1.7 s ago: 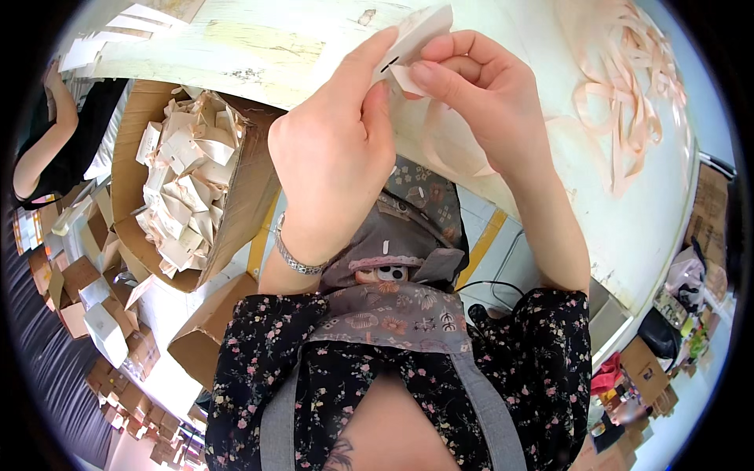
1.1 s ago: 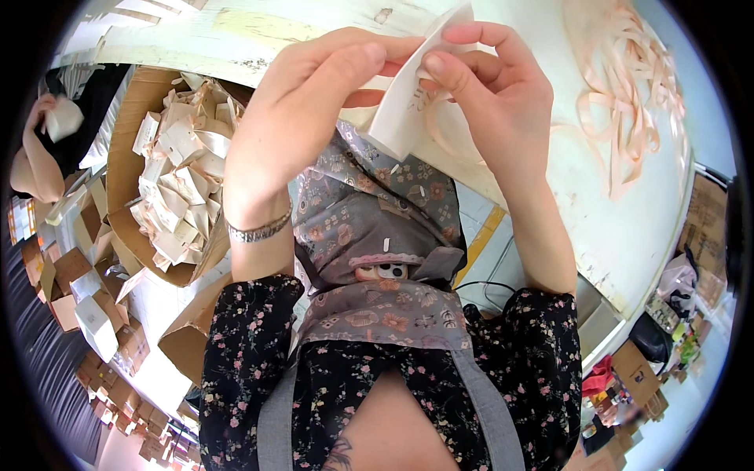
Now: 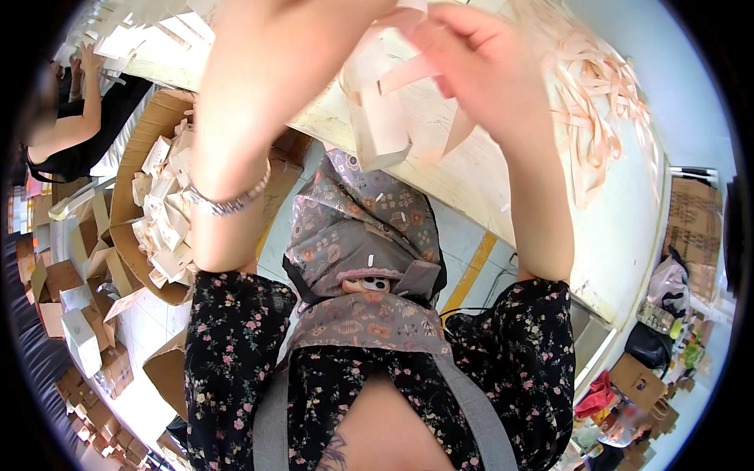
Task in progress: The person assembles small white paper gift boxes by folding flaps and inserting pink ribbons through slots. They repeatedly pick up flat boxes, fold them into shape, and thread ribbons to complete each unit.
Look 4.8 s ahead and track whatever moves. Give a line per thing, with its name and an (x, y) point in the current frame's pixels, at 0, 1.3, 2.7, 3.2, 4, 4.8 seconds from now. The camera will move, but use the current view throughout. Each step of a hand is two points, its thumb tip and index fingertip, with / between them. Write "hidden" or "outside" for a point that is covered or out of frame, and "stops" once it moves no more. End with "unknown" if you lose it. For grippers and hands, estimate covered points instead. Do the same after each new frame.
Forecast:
white paper gift box: (379, 106) (413, 94) (474, 73) (415, 111) (414, 131) (404, 130)
pink satin ribbon: (410, 71) (412, 63) (474, 107) (415, 112) (426, 114) (415, 112)
left hand: outside (397, 57)/(420, 51) (462, 47)/(450, 26) (363, 106)/(345, 71) (391, 113)/(398, 90) (389, 102)/(388, 87)
right hand: (389, 47)/(389, 35) (446, 95)/(444, 100) (456, 95)/(490, 60) (442, 145)/(472, 97) (456, 129)/(452, 118) (413, 129)/(437, 119)

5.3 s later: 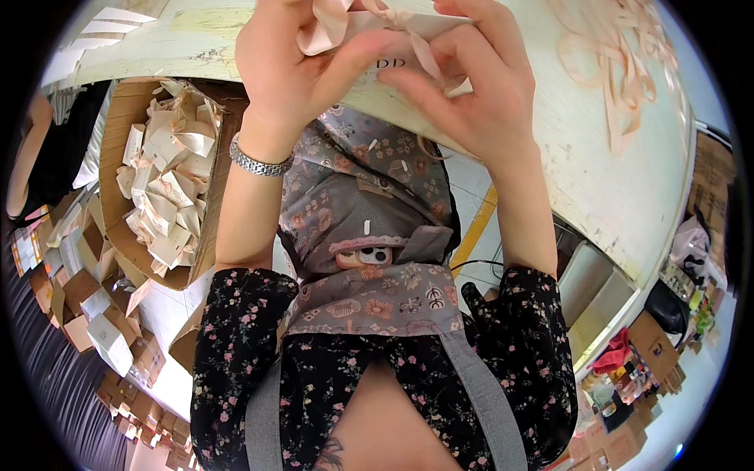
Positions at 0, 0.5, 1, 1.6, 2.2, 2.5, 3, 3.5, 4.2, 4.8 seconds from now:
white paper gift box: (389, 53) (385, 50) (345, 36) (368, 43) (407, 59) (436, 59) (406, 52) (380, 39) (385, 36) (380, 42)
pink satin ribbon: (389, 20) (398, 18) (370, 70) (410, 15) (404, 5) (420, 5) (425, 12) outside outside (378, 4)
left hand: (360, 5)/outside outside (343, 114)/(312, 77) (378, 46)/(380, 34) (378, 7)/outside (402, 32)/outside outside outside (379, 2)/outside (318, 7)/(311, 1)
right hand: (414, 47)/(439, 56) (415, 44)/(424, 48) (381, 22)/(384, 18) (413, 6)/outside (443, 66)/(463, 54) outside (415, 49)/(406, 39) outside outside outside

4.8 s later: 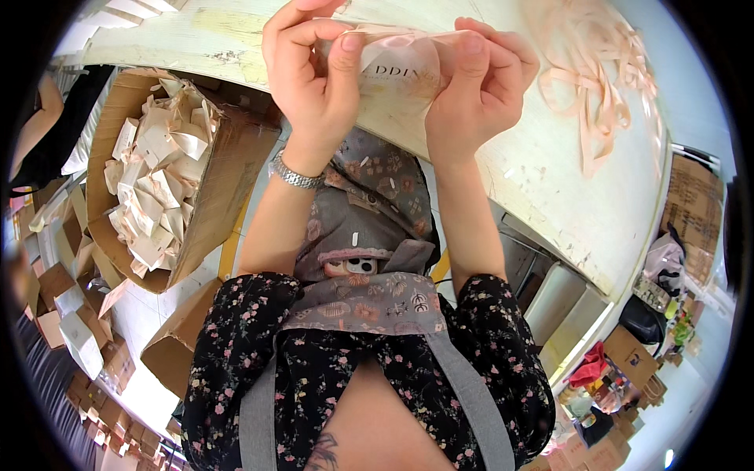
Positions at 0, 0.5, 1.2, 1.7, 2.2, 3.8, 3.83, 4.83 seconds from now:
white paper gift box: (395, 68) (311, 51) hidden hidden hidden hidden hidden hidden
pink satin ribbon: (398, 35) (313, 24) hidden hidden hidden hidden hidden hidden
white paper gift box: hidden hidden outside (409, 26) (407, 55) (409, 49) (409, 49) (406, 76)
pink satin ribbon: hidden hidden hidden hidden hidden (416, 70) (415, 70) (362, 52)
left hand: (349, 30)/(342, 23) (251, 25)/(233, 24) (195, 25)/(164, 8) (338, 35)/(315, 0) (354, 2)/outside (385, 64)/(398, 23) (385, 64)/(399, 23) (306, 36)/(304, 32)
right hand: (468, 36)/(457, 35) (381, 15)/(376, 21) (288, 2)/outside (450, 76)/(488, 44) (456, 56)/(475, 52) (426, 72)/(423, 86) (426, 71)/(423, 85) (369, 94)/(393, 54)

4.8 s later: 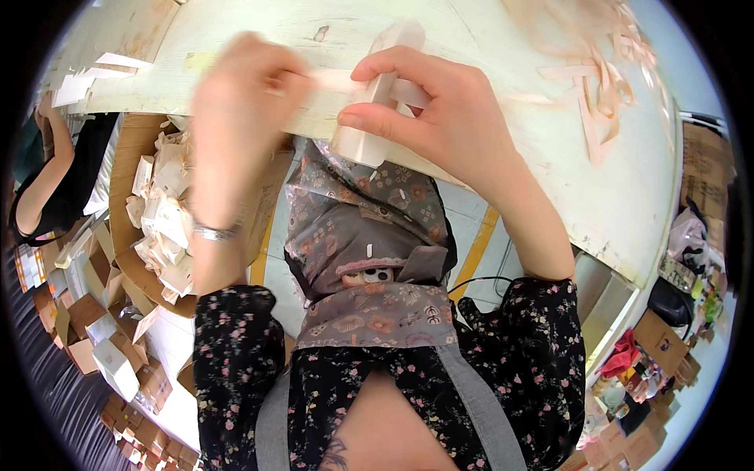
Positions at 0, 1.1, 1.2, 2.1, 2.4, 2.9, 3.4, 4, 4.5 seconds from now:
white paper gift box: (379, 100) (411, 85) (412, 92) (387, 50) (377, 54) (376, 103) (374, 109) (371, 102) (368, 103)
pink satin ribbon: (339, 80) (415, 94) (410, 143) (395, 61) (363, 54) (379, 91) (380, 87) (369, 80) (385, 81)
left hand: (283, 75)/(280, 72) (392, 61)/(407, 61) (388, 93)/(405, 83) (369, 103)/(368, 78) (347, 35)/outside (326, 108)/(319, 70) (337, 77)/(341, 65) (329, 78)/(318, 89) (333, 65)/(327, 58)
right hand: (346, 126)/(365, 79) (454, 93)/(423, 89) (480, 87)/(441, 91) outside (424, 99)/(484, 27) (434, 110)/(431, 81) (427, 95)/(423, 79) (396, 97)/(418, 96) (390, 91)/(419, 101)

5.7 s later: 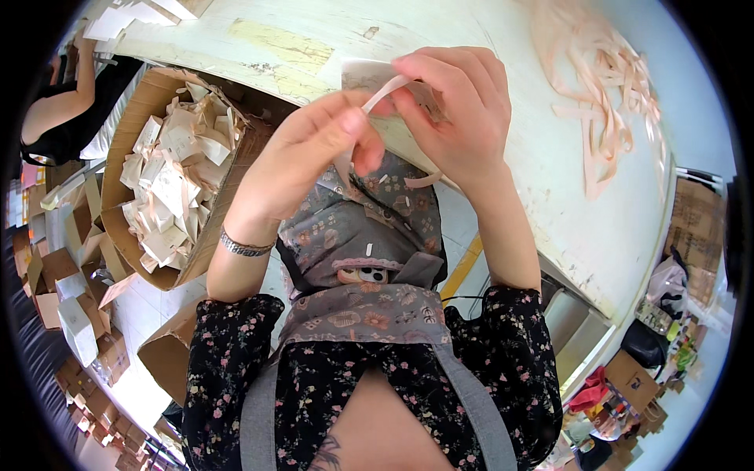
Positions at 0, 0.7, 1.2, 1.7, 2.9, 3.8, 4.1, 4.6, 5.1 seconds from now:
white paper gift box: (383, 85) (421, 99) (432, 96) hidden (417, 90) (421, 99) (416, 93) (415, 93) (403, 88)
pink satin ribbon: (379, 97) (429, 64) (423, 64) hidden (442, 64) (437, 80) (426, 74) (414, 70) (429, 81)
left hand: (351, 99)/(383, 112) (408, 83)/(419, 71) (419, 63)/(408, 35) (428, 40)/(431, 25) (410, 72)/(408, 39) (408, 74)/(405, 64) (402, 74)/(391, 70) (371, 62)/(354, 56) (392, 57)/(389, 19)
right hand: (400, 88)/(400, 76) (434, 62)/(436, 47) (464, 106)/(464, 93) (437, 55)/(436, 47) (435, 75)/(436, 51) (452, 85)/(461, 75) (454, 75)/(465, 74) (463, 76)/(477, 71) (482, 78)/(490, 87)

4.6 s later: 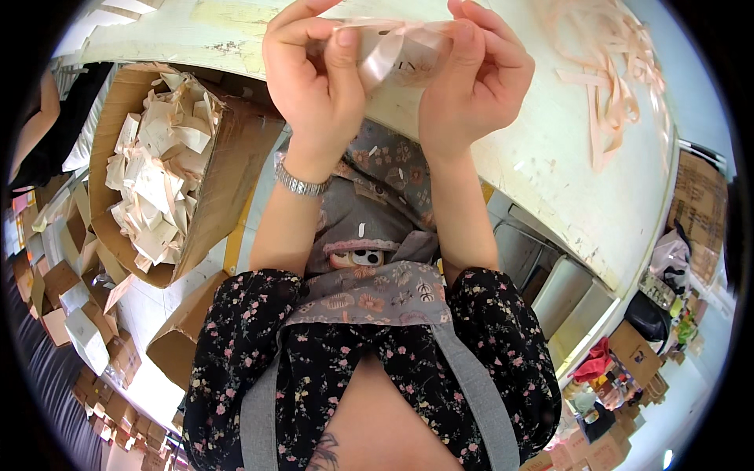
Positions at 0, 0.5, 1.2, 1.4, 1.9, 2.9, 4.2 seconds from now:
white paper gift box: (398, 57) (382, 52) (382, 72) (184, 106) hidden hidden hidden
pink satin ribbon: (395, 31) (413, 41) (410, 42) (196, 71) hidden hidden hidden
white paper gift box: hidden hidden outside outside outside (416, 15) (451, 51)
left hand: (342, 25)/(321, 20) (367, 17)/outside (357, 44)/(372, 33) (141, 97)/(130, 83) (207, 86)/(200, 67) (311, 37)/(302, 2) (354, 38)/(378, 39)
right hand: (454, 34)/(471, 29) (477, 36)/(487, 47) (471, 31)/(469, 36) (258, 64)/(264, 35) unknown

